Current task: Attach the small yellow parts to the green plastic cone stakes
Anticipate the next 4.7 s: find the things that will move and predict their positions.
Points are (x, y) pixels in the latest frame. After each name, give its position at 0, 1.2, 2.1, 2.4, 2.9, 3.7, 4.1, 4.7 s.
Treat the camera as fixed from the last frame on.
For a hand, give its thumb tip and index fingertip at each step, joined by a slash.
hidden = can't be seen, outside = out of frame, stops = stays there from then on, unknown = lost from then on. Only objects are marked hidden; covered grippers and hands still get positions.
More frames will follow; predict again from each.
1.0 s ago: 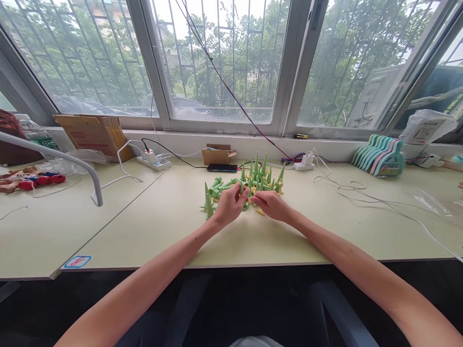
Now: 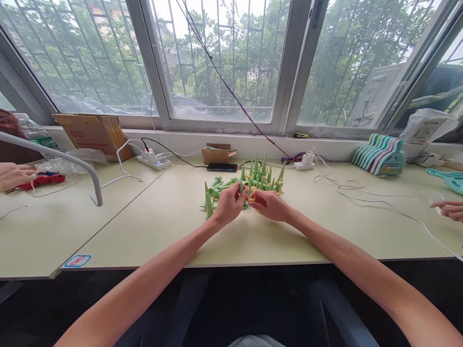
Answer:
left hand: (248, 190)/(247, 195) (250, 191)/(247, 197) (248, 191)/(245, 198) (249, 191)/(245, 198) (248, 190)/(245, 196) (250, 192)/(246, 198) (249, 191)/(247, 194) (243, 183)/(243, 184)

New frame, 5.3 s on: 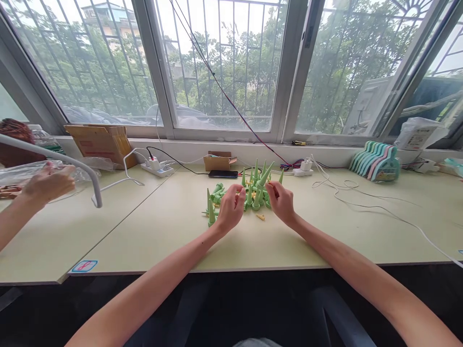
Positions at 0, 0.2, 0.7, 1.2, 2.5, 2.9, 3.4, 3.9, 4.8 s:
green plastic cone stake: (264, 177) (260, 181) (258, 188) (258, 189) (249, 195) (249, 194) (249, 192) (248, 194) (244, 195)
small yellow plastic part: (267, 186) (262, 189) (261, 195) (263, 197) (252, 206) stops
left hand: (245, 191)/(245, 194) (245, 192)/(246, 195) (246, 196)/(245, 197) (244, 198)/(244, 198) (248, 205)/(246, 210) (249, 201)/(247, 204) (250, 198)/(250, 199) (249, 195)/(248, 202) (250, 198)/(246, 188)
right hand: (268, 186)/(266, 190) (262, 190)/(262, 193) (261, 194)/(263, 199) (264, 195)/(265, 201) (256, 216)/(254, 213) (258, 215)/(254, 214) (256, 214)/(250, 211) stops

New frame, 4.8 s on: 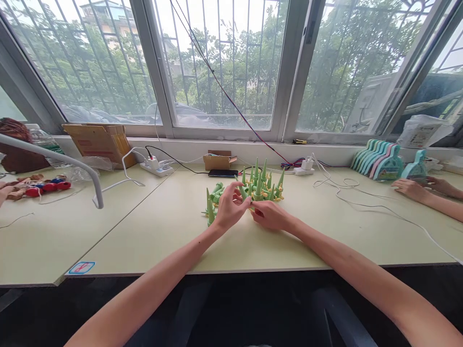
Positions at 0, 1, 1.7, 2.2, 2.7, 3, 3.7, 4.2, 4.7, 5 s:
left hand: (251, 198)/(246, 187) (247, 204)/(249, 191) (247, 205)/(252, 193) (251, 207)/(253, 194) (253, 206)/(254, 193) (254, 207)/(256, 195) (253, 201)/(255, 195) (250, 197)/(249, 193) (250, 197)/(249, 198) (250, 198)/(250, 199)
right hand: (255, 213)/(249, 213) (254, 202)/(248, 200) (255, 202)/(250, 201) (256, 201)/(250, 201) (258, 200)/(251, 199) (258, 200)/(252, 199) (258, 200)/(252, 199) (254, 203)/(251, 203) (253, 205)/(254, 209) (254, 204)/(255, 211)

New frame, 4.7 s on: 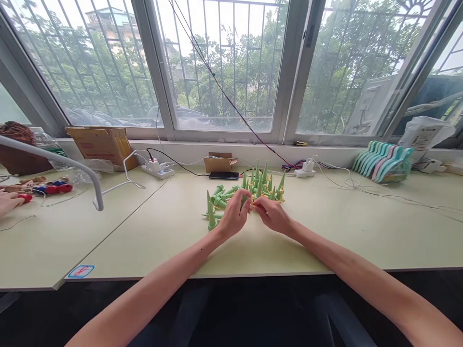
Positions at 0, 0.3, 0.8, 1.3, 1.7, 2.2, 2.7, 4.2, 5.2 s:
green plastic cone stake: (244, 201) (244, 202) (245, 200) (246, 198) (249, 191) (252, 195) (252, 200) (250, 211) (245, 214)
left hand: (251, 199)/(250, 200) (251, 200)/(251, 201) (251, 200)/(252, 200) (248, 196)/(246, 185) (252, 198)/(251, 197) (255, 202)/(254, 201) (241, 192)/(250, 193) (260, 208)/(254, 199) (256, 200)/(249, 202)
right hand: (254, 207)/(255, 211) (255, 207)/(256, 213) (255, 205)/(258, 214) (255, 205)/(256, 211) (259, 201)/(260, 207) (262, 200)/(268, 210) (263, 199)/(267, 209) (261, 202)/(268, 213) (258, 208)/(258, 217)

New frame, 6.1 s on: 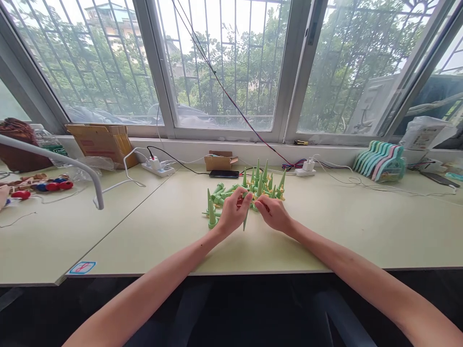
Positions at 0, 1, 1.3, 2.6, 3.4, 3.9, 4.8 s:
green plastic cone stake: (246, 211) (247, 212) (247, 213) (250, 207) (252, 199) (254, 191) (252, 197)
left hand: (253, 195)/(248, 200) (253, 195)/(249, 200) (255, 198)/(250, 200) (254, 197)/(254, 192) (249, 190)/(253, 217) (255, 200)/(262, 196) (249, 190)/(249, 219)

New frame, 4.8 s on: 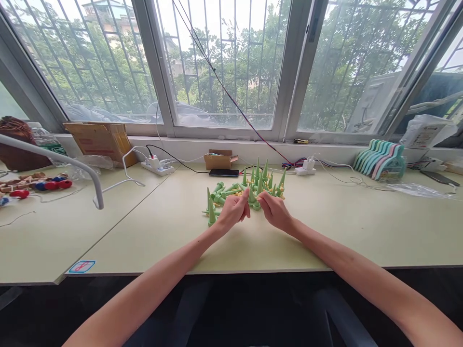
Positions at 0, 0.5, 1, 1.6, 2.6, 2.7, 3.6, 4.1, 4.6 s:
green plastic cone stake: (252, 196) (258, 206) (255, 196) (253, 197) (254, 191) (255, 192) (254, 197) (258, 207) (255, 199)
left hand: (249, 189)/(249, 218) (258, 199)/(255, 212) (258, 201)/(252, 207) (248, 188)/(251, 217) (259, 204)/(262, 197) (258, 205)/(262, 195) (250, 190)/(252, 213) (258, 199)/(252, 214) (258, 205)/(259, 197)

